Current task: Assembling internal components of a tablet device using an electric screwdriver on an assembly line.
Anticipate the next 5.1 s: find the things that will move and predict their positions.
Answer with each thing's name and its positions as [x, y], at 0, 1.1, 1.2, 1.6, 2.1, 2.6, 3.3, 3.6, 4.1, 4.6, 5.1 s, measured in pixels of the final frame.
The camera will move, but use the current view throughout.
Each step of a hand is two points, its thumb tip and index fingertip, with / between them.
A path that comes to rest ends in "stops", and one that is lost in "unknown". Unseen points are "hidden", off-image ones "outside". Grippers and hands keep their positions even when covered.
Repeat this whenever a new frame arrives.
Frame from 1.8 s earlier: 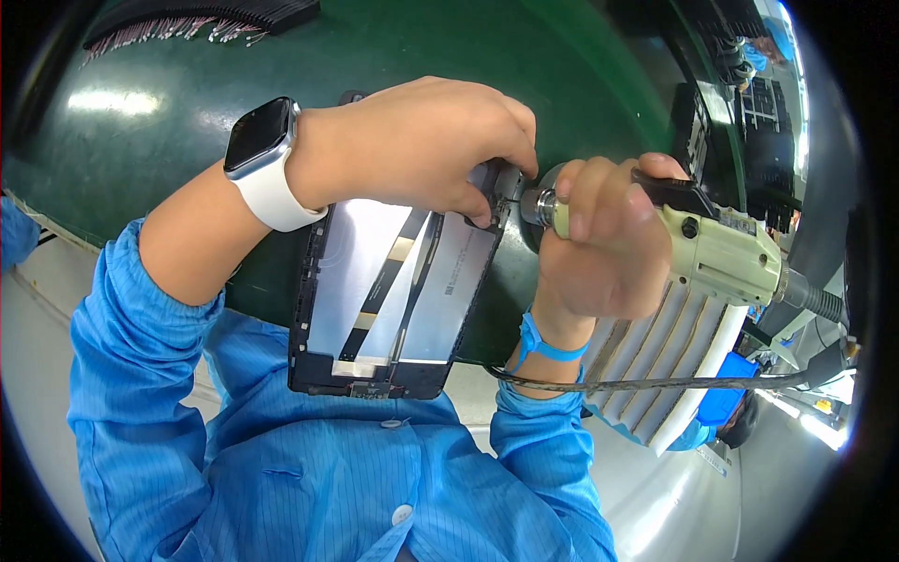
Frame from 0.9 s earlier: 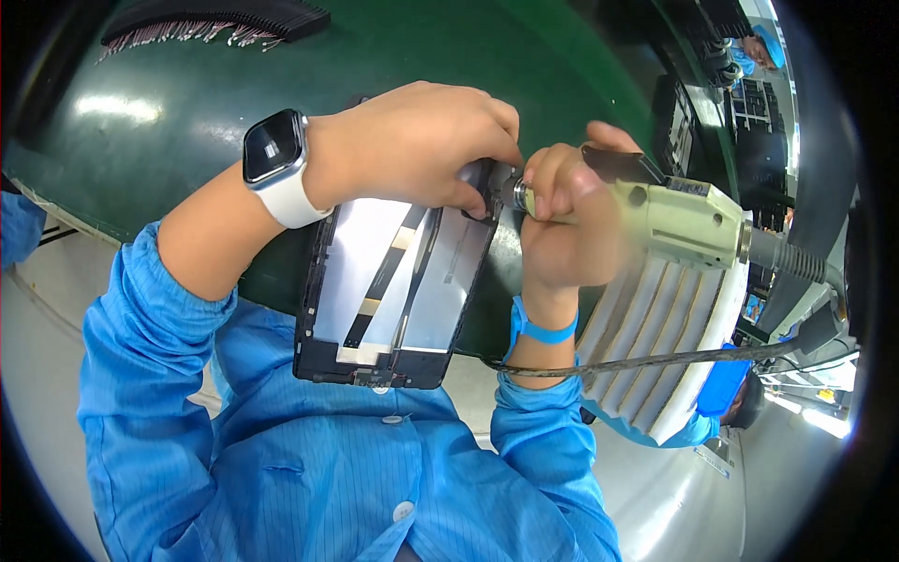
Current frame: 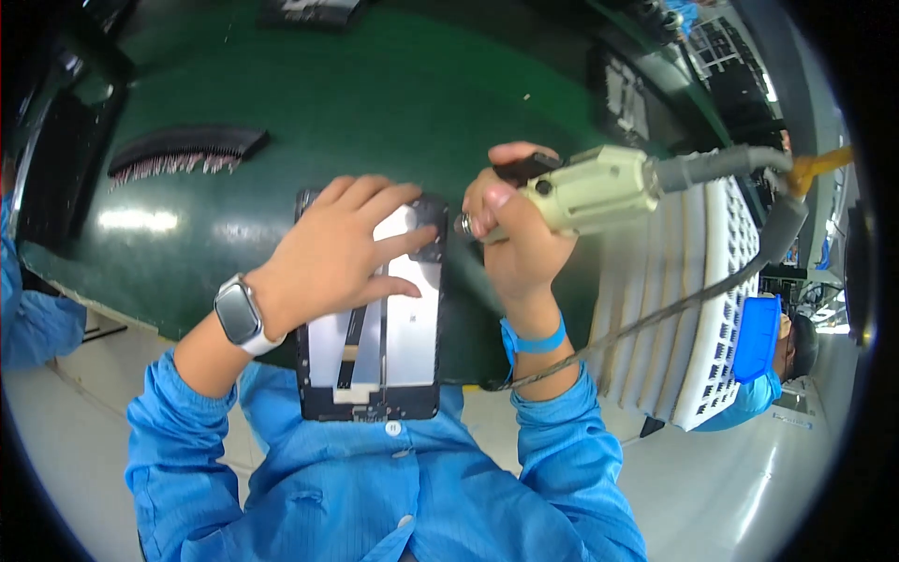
open black tablet assembly: [372, 302] [381, 32] [375, 15] [354, 15] stops
open black tablet assembly: [312, 8] [312, 8] [312, 8] [312, 8] outside outside [427, 237] stops
cream electric screwdriver: [569, 197] [566, 223] [564, 219] [564, 232] [564, 229] [585, 214] [624, 222] [658, 242] [651, 233] [637, 251] [633, 249]
left hand: [408, 293]/[429, 232] [391, 87]/[427, 61] [381, 59]/[409, 34] outside outside/[204, 8] outside [322, 288]/[310, 234] [290, 186]/[289, 134] [265, 152]/[280, 122] [268, 152]/[268, 142] [270, 148]/[268, 136]
right hand: [484, 188]/[496, 152] [506, 208]/[532, 184] [505, 205]/[527, 182] [506, 217]/[531, 190] [514, 215]/[534, 196] [532, 198]/[551, 175] [565, 202]/[584, 172] [616, 207]/[666, 168] [625, 194]/[657, 171] [614, 218]/[642, 198] [606, 216]/[635, 197]

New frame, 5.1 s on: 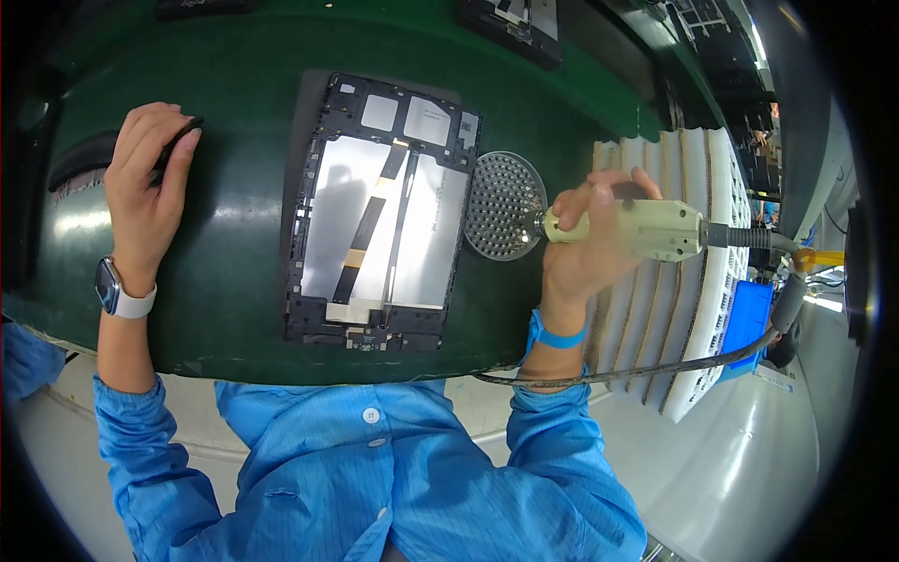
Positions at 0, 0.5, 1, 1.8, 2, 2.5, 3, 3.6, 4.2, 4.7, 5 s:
open black tablet assembly: [385, 215] [385, 215] [385, 215] [385, 215] [373, 222] [362, 212] [349, 236] stops
cream electric screwdriver: [632, 229] [643, 243] [640, 251] [628, 251] [628, 248] [633, 249] [628, 238] [633, 236] [643, 247] [646, 238] [645, 236]
small black speaker module: [187, 129] [265, 84] [456, 99] hidden hidden hidden hidden hidden hidden [425, 117] [425, 111]
left hand: [189, 134]/[184, 121] [284, 101]/[282, 75] [475, 118]/[469, 100] [464, 141]/[456, 122] [462, 142]/[455, 124] [447, 113]/[437, 95] [427, 135]/[429, 108] [433, 119]/[429, 108] [439, 105]/[432, 103] [435, 110]/[431, 102] [437, 117]/[427, 102]
right hand: [601, 188]/[635, 167] [610, 205]/[657, 181] [594, 210]/[648, 181] [586, 216]/[637, 184] [584, 214]/[635, 182] [593, 213]/[640, 183] [587, 205]/[632, 179] [590, 199]/[635, 172] [605, 211]/[652, 183] [604, 206]/[652, 174] [607, 203]/[653, 170]

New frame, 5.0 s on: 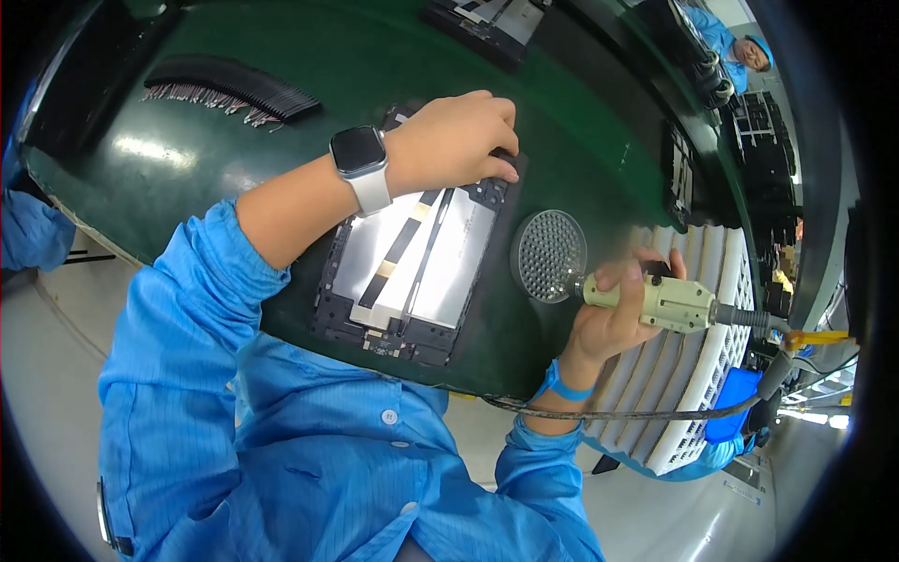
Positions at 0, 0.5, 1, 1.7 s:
open black tablet assembly: [416, 239] [411, 298] [410, 302] [410, 306]
cream electric screwdriver: [657, 301] [671, 253] [624, 231] [618, 219]
left hand: [513, 166]/[507, 152] [485, 208]/[481, 201] stops
right hand: [632, 267]/[674, 248] [645, 197]/[685, 171] [595, 180]/[643, 156] [578, 172]/[632, 148]

